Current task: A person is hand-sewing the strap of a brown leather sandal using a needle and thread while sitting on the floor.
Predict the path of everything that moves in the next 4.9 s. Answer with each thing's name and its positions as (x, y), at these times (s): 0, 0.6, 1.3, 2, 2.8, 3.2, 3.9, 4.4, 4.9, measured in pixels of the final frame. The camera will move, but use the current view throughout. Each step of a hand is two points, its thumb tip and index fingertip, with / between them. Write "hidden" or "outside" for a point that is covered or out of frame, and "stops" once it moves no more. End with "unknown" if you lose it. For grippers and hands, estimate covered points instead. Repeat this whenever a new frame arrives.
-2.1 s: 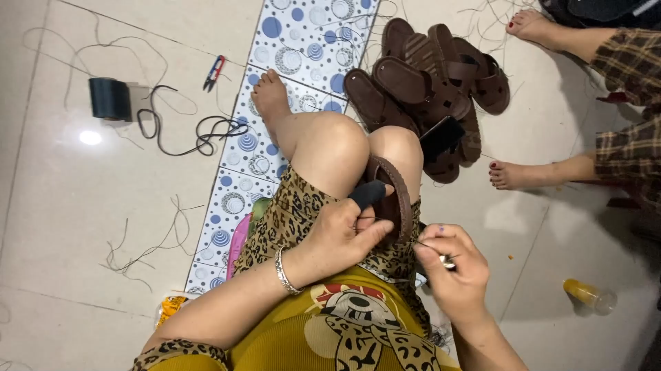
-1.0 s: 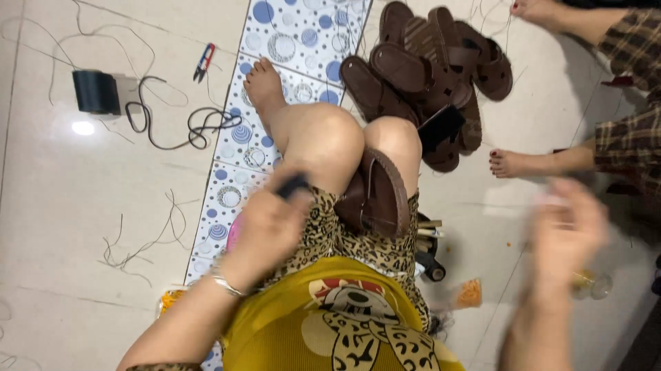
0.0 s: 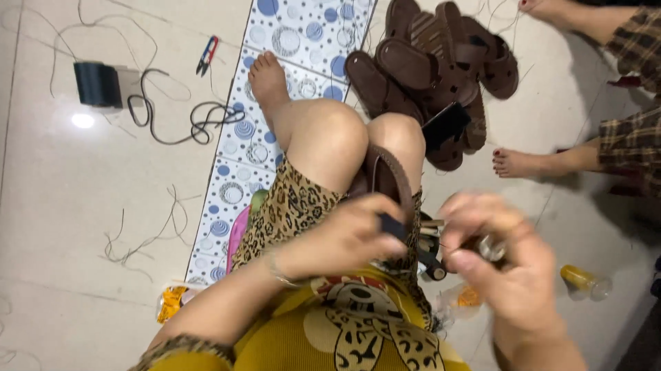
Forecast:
brown leather sandal: (384, 183) (389, 192) (397, 201) (387, 195) stops
sewing awl needle: (490, 248) (431, 231) (420, 224) (450, 243) (425, 266) (575, 236) hidden hidden (488, 225)
thin dark sewing thread: (401, 205) (386, 218) hidden hidden (406, 244) (343, 199) hidden hidden (364, 202)
left hand: (398, 250)/(384, 250) (397, 233)/(388, 175) (410, 240)/(401, 193) (399, 228)/(395, 229) (402, 262)/(419, 219) (265, 164)/(266, 154) (360, 229)/(332, 254) (377, 221)/(347, 236) (314, 216)/(331, 202)
right hand: (452, 259)/(459, 224) (454, 249)/(427, 224) (425, 230)/(435, 222) (501, 282)/(456, 232) (409, 250)/(411, 237) (579, 199)/(581, 198) (541, 216)/(556, 197) (468, 235)/(445, 270) (466, 243)/(469, 184)

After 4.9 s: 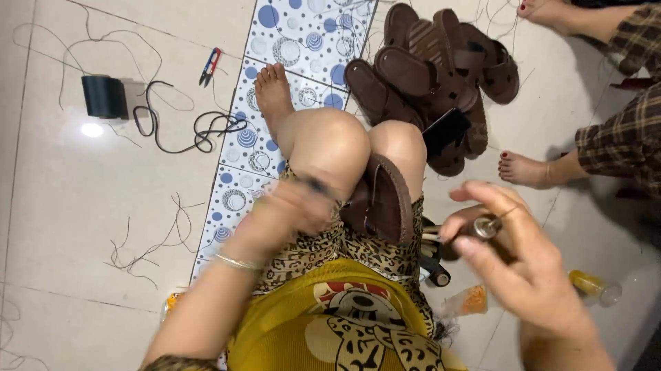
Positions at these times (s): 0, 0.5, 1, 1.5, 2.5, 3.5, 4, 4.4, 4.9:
brown leather sandal: (382, 201) (382, 201) (395, 191) (389, 192) (385, 188) (396, 201) (382, 202) stops
sewing awl needle: (483, 227) (439, 232) (430, 219) (419, 220) (433, 230) (450, 238) (452, 271) (522, 204) (519, 217)
thin dark sewing thread: (362, 204) (380, 220) (388, 219) (396, 218) (400, 228) (415, 245) (422, 253) (383, 217) (378, 224)
left hand: (311, 218)/(328, 204) (363, 189)/(339, 159) (416, 240)/(392, 209) (405, 276)/(404, 272) (393, 245)/(387, 235) (387, 224)/(382, 229) (373, 206)/(381, 187) (345, 215)/(358, 191) (327, 212)/(324, 222)
right hand: (462, 245)/(464, 186) (458, 250)/(426, 222) (443, 232)/(444, 209) (441, 232)/(435, 208) (458, 244)/(426, 220) (500, 265)/(460, 225) (443, 264)/(446, 278) (500, 187)/(500, 185) (505, 200)/(511, 202)

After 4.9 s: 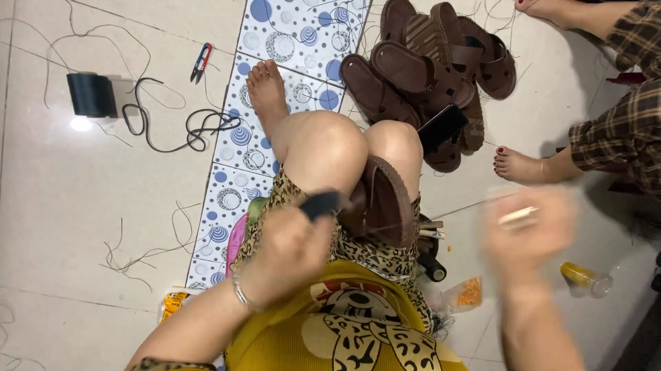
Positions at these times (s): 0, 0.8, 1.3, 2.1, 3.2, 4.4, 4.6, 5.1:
brown leather sandal: (380, 202) (380, 202) (380, 202) (380, 202) (388, 183) (390, 195) stops
sewing awl needle: (518, 216) (452, 260) (438, 273) (455, 218) (426, 244) (427, 254) (427, 255) (425, 249)
thin dark sewing thread: (377, 227) (418, 248) hidden hidden hidden hidden (400, 249) (398, 246)
left hand: (325, 217)/(323, 228) (378, 241)/(351, 255) (399, 285)/(385, 274) (182, 183)/(172, 195) (407, 258)/(417, 197) (370, 229)/(376, 197) (385, 254)/(393, 215) (392, 255)/(395, 212)
right hand: (504, 199)/(511, 201) (444, 254)/(419, 262) (401, 273)/(395, 259) (431, 203)/(438, 174) (443, 263)/(430, 235) (552, 275)/(532, 236) (440, 269)/(417, 241) (446, 268)/(422, 238)

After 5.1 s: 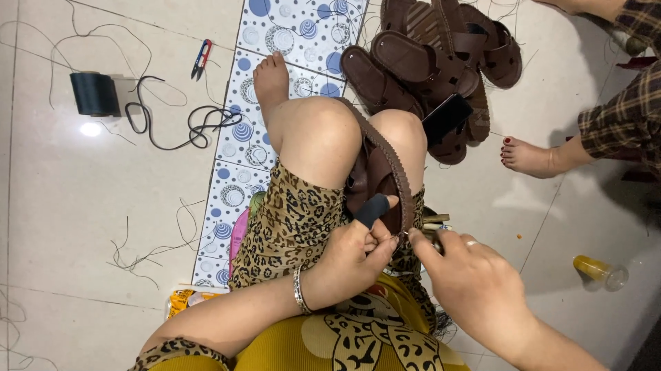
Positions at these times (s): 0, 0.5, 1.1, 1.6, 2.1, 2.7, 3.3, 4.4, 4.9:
sewing awl needle: (426, 239) (445, 249) (459, 278) (646, 231) (440, 262) (469, 252) (431, 234) (423, 225) (422, 225)
thin dark sewing thread: (398, 236) (411, 249) (430, 267) (417, 261) (406, 256) (395, 243) (382, 228) hidden (403, 222)
left hand: (391, 245)/(394, 201) (378, 235)/(391, 179) (371, 210)/(371, 176) (212, 149)/(207, 129) (387, 264)/(399, 226) (407, 264)/(398, 255) (383, 233)/(366, 169) (390, 262)/(405, 245) (384, 241)/(393, 235)
right hand: (447, 258)/(422, 228) (478, 274)/(455, 235) (444, 279)/(429, 285) (634, 212)/(631, 210) (417, 258)/(411, 257) (428, 255)/(427, 248) (447, 256)/(414, 224) (441, 234)/(433, 206) (427, 230)/(428, 205)

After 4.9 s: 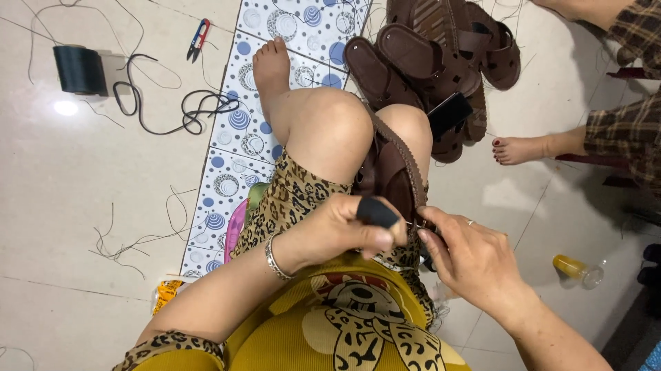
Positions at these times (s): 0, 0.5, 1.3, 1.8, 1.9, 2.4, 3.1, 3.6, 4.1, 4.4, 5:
sewing awl needle: (423, 225) (495, 245) (460, 254) (508, 215) (636, 216) (441, 249) (475, 223) (432, 226) (423, 223) (413, 225) (416, 229)
thin dark sewing thread: (409, 223) (447, 245) (423, 271) (454, 208) (490, 210) (409, 238) (374, 184) (383, 217) (388, 219) (392, 221) (398, 224)
left hand: (389, 242)/(398, 235) (385, 209)/(395, 177) (389, 210)/(360, 224) (327, 197)/(336, 189) (249, 148)/(250, 134) (398, 251)/(383, 245) (299, 185)/(304, 187) (395, 232)/(382, 171) (403, 246)/(409, 177) (377, 228)/(367, 229) (377, 267)/(384, 256)
right hand: (428, 230)/(431, 205) (478, 255)/(471, 222) (444, 244)/(436, 263) (496, 203)/(501, 209) (626, 180)/(626, 190) (421, 242)/(412, 241) (452, 242)/(461, 181) (449, 252)/(418, 219) (430, 233)/(435, 213) (420, 233)/(425, 214) (421, 236)/(420, 214)

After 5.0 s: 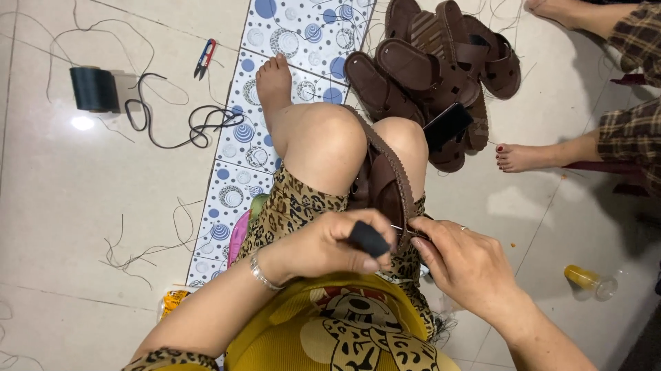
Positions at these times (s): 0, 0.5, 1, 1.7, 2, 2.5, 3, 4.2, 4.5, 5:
sewing awl needle: (415, 234) (494, 262) (493, 282) (587, 247) (614, 237) (414, 260) (438, 260) (433, 255) stops
thin dark sewing thread: (395, 229) (445, 240) (422, 258) (381, 232) (369, 225) (393, 248) hidden hidden hidden hidden
left hand: (374, 271)/(381, 260) (377, 212)/(386, 180) (368, 199)/(367, 163) (385, 266)/(393, 254) (196, 163)/(197, 148) (380, 274)/(389, 235) (369, 240)/(380, 218) (379, 270)/(381, 198) (391, 265)/(404, 195) (400, 260)/(407, 196)
right hand: (421, 240)/(419, 219) (501, 274)/(491, 234) (464, 287)/(462, 277) (398, 252)/(389, 236) (617, 205)/(617, 215) (396, 256)/(390, 253) (400, 254)/(405, 265) (436, 263)/(421, 237) (434, 269)/(409, 245) (444, 268)/(422, 236)

